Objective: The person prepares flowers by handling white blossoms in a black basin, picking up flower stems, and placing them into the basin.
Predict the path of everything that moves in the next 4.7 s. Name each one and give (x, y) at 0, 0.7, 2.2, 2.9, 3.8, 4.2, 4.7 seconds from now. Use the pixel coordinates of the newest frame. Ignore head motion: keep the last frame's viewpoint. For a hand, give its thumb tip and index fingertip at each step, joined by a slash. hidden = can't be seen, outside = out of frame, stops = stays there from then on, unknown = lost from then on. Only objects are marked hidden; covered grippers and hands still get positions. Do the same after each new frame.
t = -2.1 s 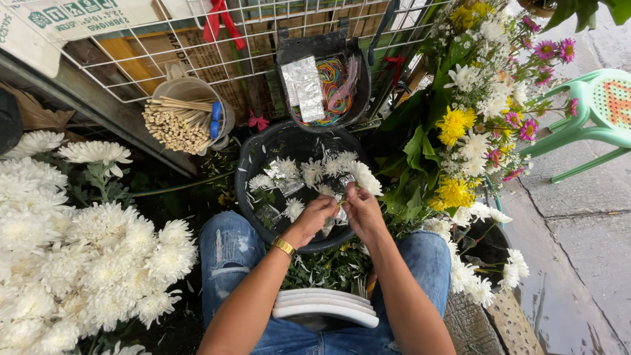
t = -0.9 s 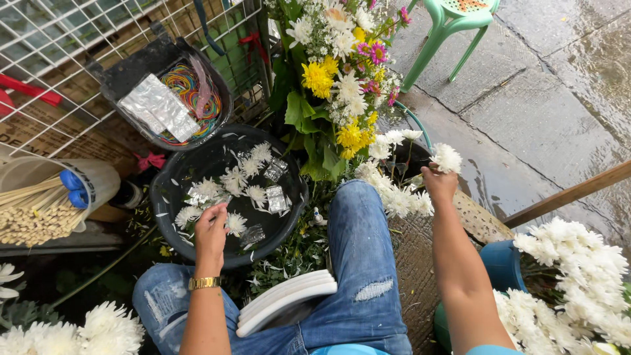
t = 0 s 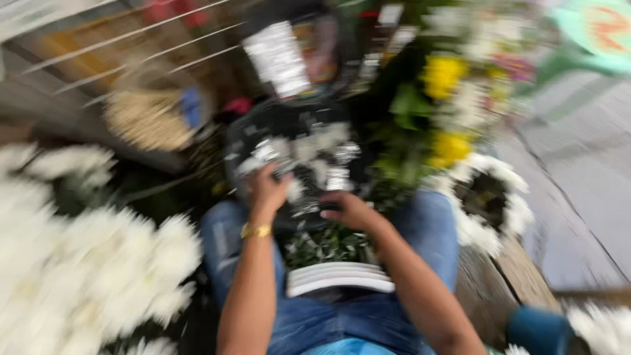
short-stemmed white chrysanthemum: hidden hidden (290, 153) (284, 155) (248, 135) (294, 145) (287, 147)
silver foil piece: hidden (261, 163) (307, 184) (314, 183) hidden hidden hidden
left hand: (286, 180)/(277, 170) (251, 157)/(248, 151) (308, 168)/(314, 173) (303, 168)/(312, 167) (258, 156)/(269, 160) (322, 182)/(299, 179) (303, 183)/(288, 181)
right hand: (334, 211)/(331, 201) (278, 203)/(286, 182) (304, 184)/(303, 183) (324, 172)/(321, 175) (303, 207)/(304, 202) (331, 163)/(327, 168) (333, 166)/(335, 165)

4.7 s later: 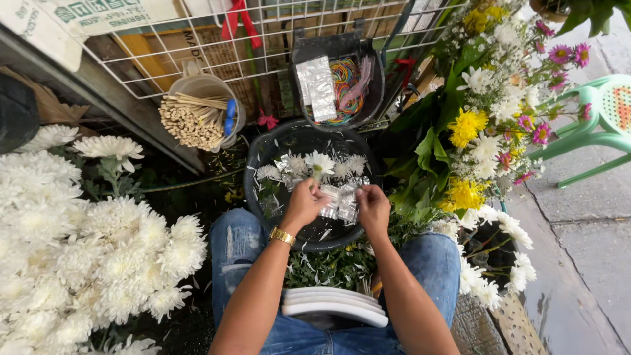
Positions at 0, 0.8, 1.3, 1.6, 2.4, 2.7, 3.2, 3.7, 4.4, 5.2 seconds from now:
short-stemmed white chrysanthemum: (318, 164) (290, 148) (307, 158) (302, 157) (323, 174) (321, 173) (324, 172) (281, 142) (268, 151) (290, 149)
left hand: (326, 200)/(313, 195) (307, 181)/(295, 181) (314, 193)/(305, 191) (311, 191)/(303, 189) (327, 208)/(321, 203) (323, 208)/(316, 193) (326, 210)/(316, 205) (288, 162)/(303, 167) (292, 158)/(299, 159) (315, 174)/(316, 166)
right hand: (357, 190)/(359, 189) (338, 218)/(334, 228) (336, 258)/(330, 251) (331, 252)/(312, 230) (335, 202)/(336, 198) (332, 205)/(335, 201) (334, 206)/(335, 200) (308, 221)/(319, 223) (319, 220)/(324, 218) (340, 197)/(334, 193)

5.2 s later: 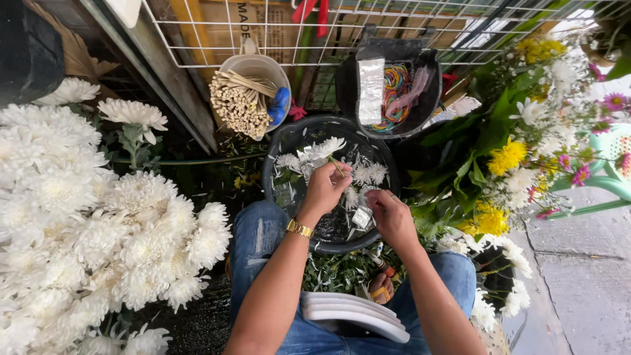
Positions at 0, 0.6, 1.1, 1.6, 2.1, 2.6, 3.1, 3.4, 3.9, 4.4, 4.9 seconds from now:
short-stemmed white chrysanthemum: (328, 149) (344, 161) (345, 161) (344, 162) (332, 169) (341, 162) (357, 173) (361, 174) (360, 174) (309, 146) (339, 156)
wooden skewer: hidden hidden hidden hidden (266, 98) (412, 103) (361, 226) (359, 231) (358, 236) (358, 186) (358, 193)
left hand: (350, 179)/(352, 170) (362, 198)/(359, 191) (351, 196)/(353, 191) (350, 197)/(352, 194) (348, 198)/(348, 198) (347, 196)/(348, 196) (358, 210)/(359, 205) (363, 213)/(364, 208) (364, 216)/(361, 208) (342, 177)/(339, 165) (354, 194)/(356, 181)
right hand: (368, 205)/(364, 201) (371, 188)/(374, 171) (395, 110)/(390, 111) (321, 90)/(319, 81) (261, 104)/(255, 98) (506, 81)/(513, 81) (367, 215)/(369, 210) (364, 211)/(364, 207) (364, 208)/(365, 206) (386, 216)/(387, 209) (375, 211)/(376, 209)

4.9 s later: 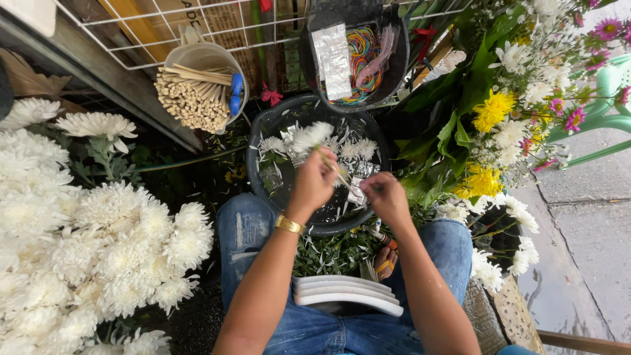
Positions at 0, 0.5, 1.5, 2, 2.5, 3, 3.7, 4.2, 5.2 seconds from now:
short-stemmed white chrysanthemum: (312, 137) (304, 136) (353, 159) (380, 155) (379, 175) (386, 159) (370, 161) (375, 159) (379, 173)
wooden skewer: (337, 173) (331, 171) (344, 226) (346, 219) (357, 207) (350, 206) (345, 205) (344, 204) (325, 215)
left hand: (334, 174)/(333, 160) (337, 172)/(327, 159) (354, 205)/(365, 166) (356, 194)/(358, 173) (351, 189)/(357, 194) (355, 190)/(355, 193) (356, 191)/(364, 188) (351, 191)/(350, 196) (345, 190)/(348, 187)
right hand: (360, 188)/(361, 186) (339, 198)/(339, 200) (359, 187)/(360, 187) (354, 183)/(359, 188) (355, 195)/(359, 177) (353, 192)/(355, 188) (352, 185)/(360, 192) (358, 189)/(354, 181) (345, 187)/(358, 168)

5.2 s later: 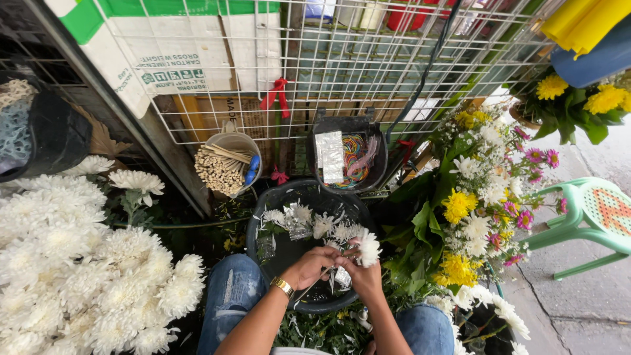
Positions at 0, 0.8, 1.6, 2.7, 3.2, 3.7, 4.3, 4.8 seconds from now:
short-stemmed white chrysanthemum: (367, 249) (364, 237) (364, 227) outside hidden hidden hidden hidden
wooden skewer: (315, 284) (334, 274) (337, 270) hidden hidden hidden hidden hidden
left hand: (337, 263)/(339, 260) (341, 262)/(340, 260) (342, 257)/(341, 262) (323, 245)/(324, 239) (311, 240)/(313, 236) (269, 219)/(270, 214) (292, 233)/(294, 220) (283, 220)/(290, 225)
right hand: (336, 259)/(349, 243) (341, 251)/(348, 255) (348, 252)/(348, 248) (491, 331)/(496, 331) (481, 323)/(484, 314) (332, 269)/(341, 266) (324, 266)/(323, 256) (318, 244)/(324, 232)

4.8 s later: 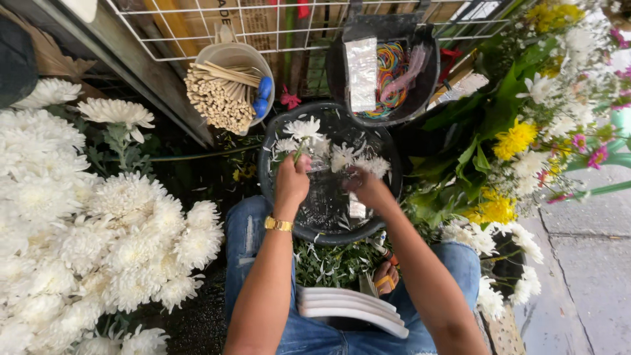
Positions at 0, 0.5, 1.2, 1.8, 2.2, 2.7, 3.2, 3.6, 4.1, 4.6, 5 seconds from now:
small bunch of white chrysanthemums: (303, 132) (317, 132) (359, 166) (344, 169) (303, 153) (354, 169) (324, 161) (317, 159) (352, 177) (355, 171) (345, 166)
left hand: (305, 156)/(312, 161) (311, 149)/(316, 160) (353, 183)/(361, 192) (358, 185)/(359, 190) (330, 161)/(339, 167) (367, 185)/(365, 189) (347, 165)/(340, 172) (338, 170)/(337, 166) (371, 193)/(363, 187) (355, 191)/(349, 193) (362, 188)/(358, 190)
right hand: (342, 180)/(348, 165) (339, 178)/(342, 178) (369, 212)/(383, 189) (355, 205)/(352, 210) (358, 227)/(350, 236) (355, 202)/(355, 194) (359, 205)/(357, 203) (341, 234)/(345, 228) (359, 203)/(362, 200) (351, 208)/(356, 200) (347, 210)/(346, 203)

